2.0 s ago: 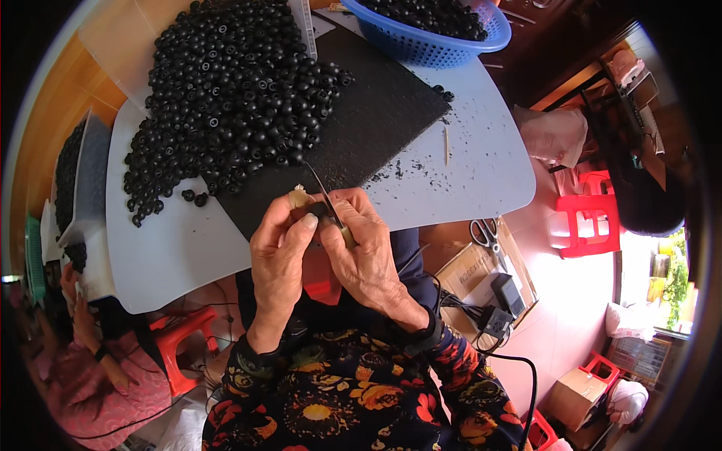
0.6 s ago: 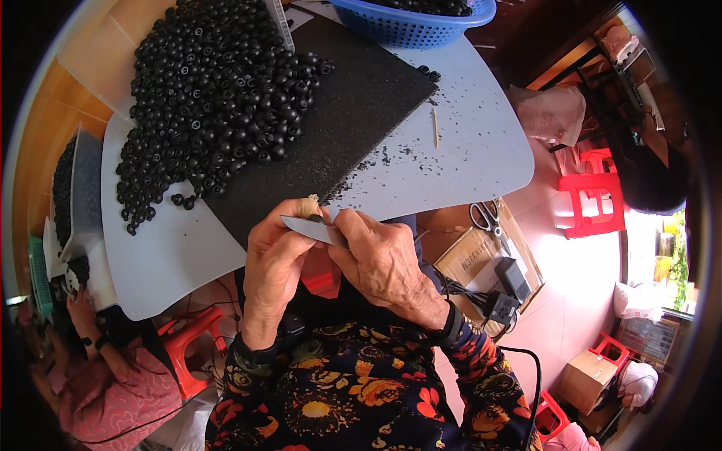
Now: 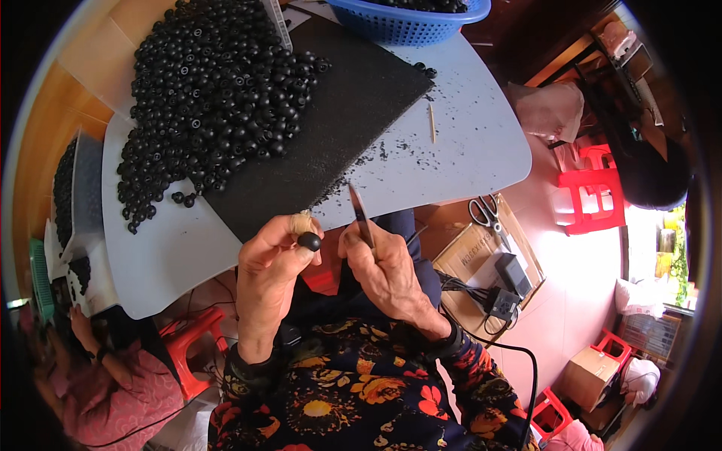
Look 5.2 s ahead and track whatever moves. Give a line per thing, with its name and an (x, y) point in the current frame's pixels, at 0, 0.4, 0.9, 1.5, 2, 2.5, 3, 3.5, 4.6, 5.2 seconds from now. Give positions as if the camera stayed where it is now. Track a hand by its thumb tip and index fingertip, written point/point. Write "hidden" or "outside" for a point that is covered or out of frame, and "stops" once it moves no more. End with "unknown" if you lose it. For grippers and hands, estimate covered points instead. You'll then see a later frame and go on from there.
small knife with pale handle: (363, 223) (354, 217) (359, 211) (347, 139) (301, 134) (301, 155) (309, 202) (352, 188) (329, 231) (365, 218)
black plastic bead: hidden hidden hidden hidden hidden (277, 176) (291, 198) (306, 208) (317, 215) (317, 242)
left hand: (306, 251)/(314, 233) (313, 248)/(319, 224) (309, 237)/(318, 218) (288, 211)/(295, 183) (269, 207)/(276, 187) (274, 201)/(274, 177) (291, 207)/(288, 187) (301, 216)/(303, 193) (313, 227)/(317, 204) (313, 252)/(323, 233)
right hand: (348, 243)/(346, 250) (325, 237)/(333, 246) (345, 219)/(335, 241) (320, 155)/(311, 145) (289, 136)/(291, 128) (291, 178)/(285, 164) (309, 210)/(300, 188) (324, 200)/(318, 212) (336, 244)/(346, 227) (348, 236)/(349, 240)

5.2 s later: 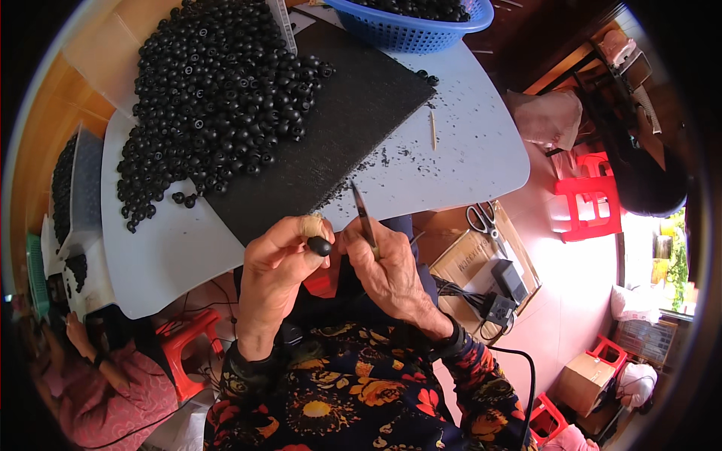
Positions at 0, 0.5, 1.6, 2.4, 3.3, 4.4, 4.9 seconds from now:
small knife with pale handle: (365, 223) (367, 213) (328, 64) (323, 132) (321, 199) (345, 224) (339, 232)
black plastic bead: hidden hidden hidden hidden (306, 208) (320, 216) (325, 216)
left hand: (315, 256)/(325, 237) (319, 243)/(325, 220) (299, 200)/(304, 179) (279, 191)/(286, 171) (288, 202)/(306, 187) (318, 223)/(326, 203) (320, 227)/(330, 210)
right hand: (349, 241)/(349, 245) (341, 226)/(335, 237) (315, 70)/(321, 56) (312, 140)/(311, 122) (310, 222)/(305, 191) (346, 236)/(357, 232) (341, 247)/(352, 234)

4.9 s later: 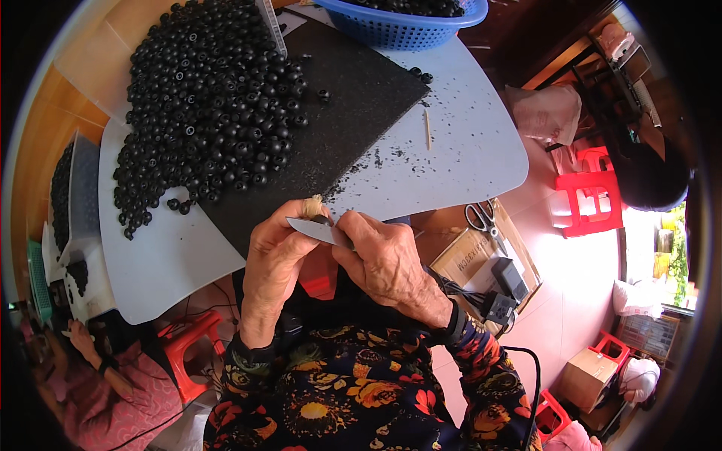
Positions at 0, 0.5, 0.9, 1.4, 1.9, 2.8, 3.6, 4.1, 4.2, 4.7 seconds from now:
small knife with pale handle: (334, 236) (336, 244) (360, 230) (353, 235) (334, 260) (330, 259) (367, 244) (366, 250) (377, 247) (373, 122)
black plastic bead: (319, 220) (321, 228) (311, 248) (311, 244) hidden hidden (301, 261) (317, 269) (323, 264) hidden
left hand: (314, 231)/(325, 213) (314, 240)/(329, 223) (305, 256)/(319, 241) (309, 254)/(316, 237) (312, 258)/(315, 236) (313, 258)/(311, 233) (299, 270)/(306, 257) (309, 279)/(319, 250) (315, 277)/(324, 248) (287, 221)/(307, 205)
right hand: (337, 251)/(348, 237) (337, 251)/(352, 239) (346, 246)/(354, 249) (333, 245)/(334, 258) (331, 274)/(342, 261) (327, 273)/(341, 260) (343, 256)/(344, 267) (338, 270)/(333, 279) (343, 268)/(338, 269) (332, 149)/(329, 133)

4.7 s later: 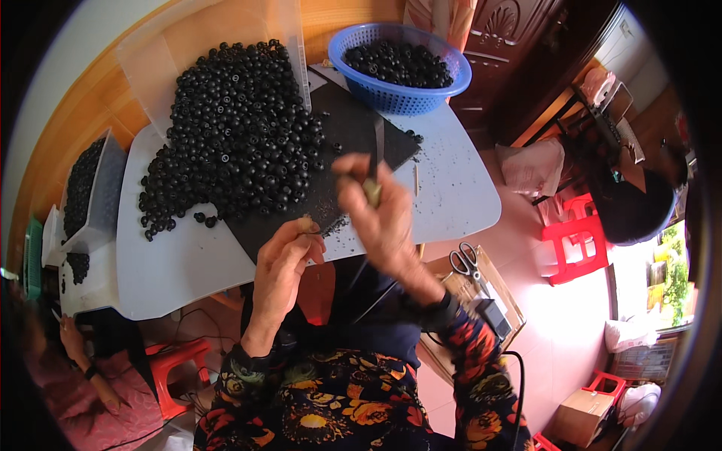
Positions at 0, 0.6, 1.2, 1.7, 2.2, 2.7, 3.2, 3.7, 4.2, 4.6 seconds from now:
small knife with pale handle: (375, 167) (350, 196) (328, 221) (361, 230) (348, 256) (344, 256) (341, 260) (340, 263) (375, 248) (361, 248)
black plastic bead: (337, 148) (329, 186) (320, 227) (325, 244) (330, 245) (334, 242) (334, 245) (333, 250) (331, 261) (328, 260)
left hand: (302, 238)/(318, 229) (311, 236)/(319, 230) (306, 226)/(323, 214) (320, 250)/(327, 232) (327, 245)/(337, 236) (330, 249)/(336, 233) (327, 249)/(339, 241) (327, 257)/(339, 247) (329, 269)/(338, 256) (325, 267)/(334, 255)
right hand: (344, 184)/(343, 172) (331, 156)/(339, 141) (323, 237)/(323, 216) (340, 248)/(335, 238) (345, 262)/(354, 261) (339, 268)/(358, 262) (342, 274)/(346, 252) (343, 270)/(352, 256) (360, 254)/(353, 272) (338, 257)/(340, 270)

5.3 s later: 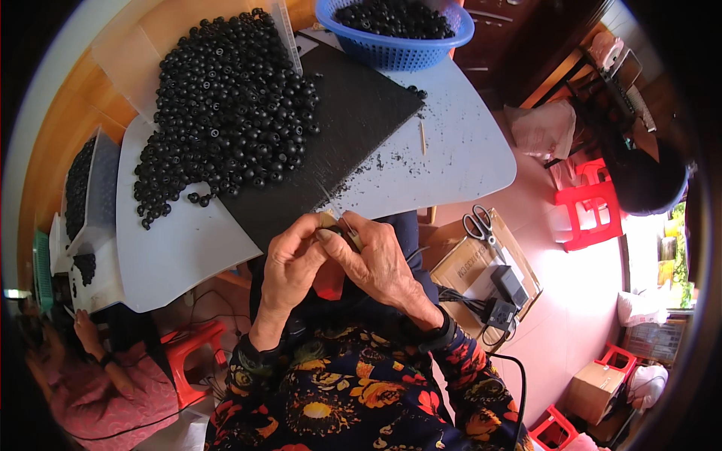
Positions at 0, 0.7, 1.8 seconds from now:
small knife with pale handle: (343, 223) (341, 118) (350, 192)
left hand: (330, 240)/(333, 226) (308, 221)/(314, 207) (298, 218)/(304, 201)
right hand: (324, 236)/(344, 240) (325, 112)/(334, 105) (326, 207)/(321, 212)

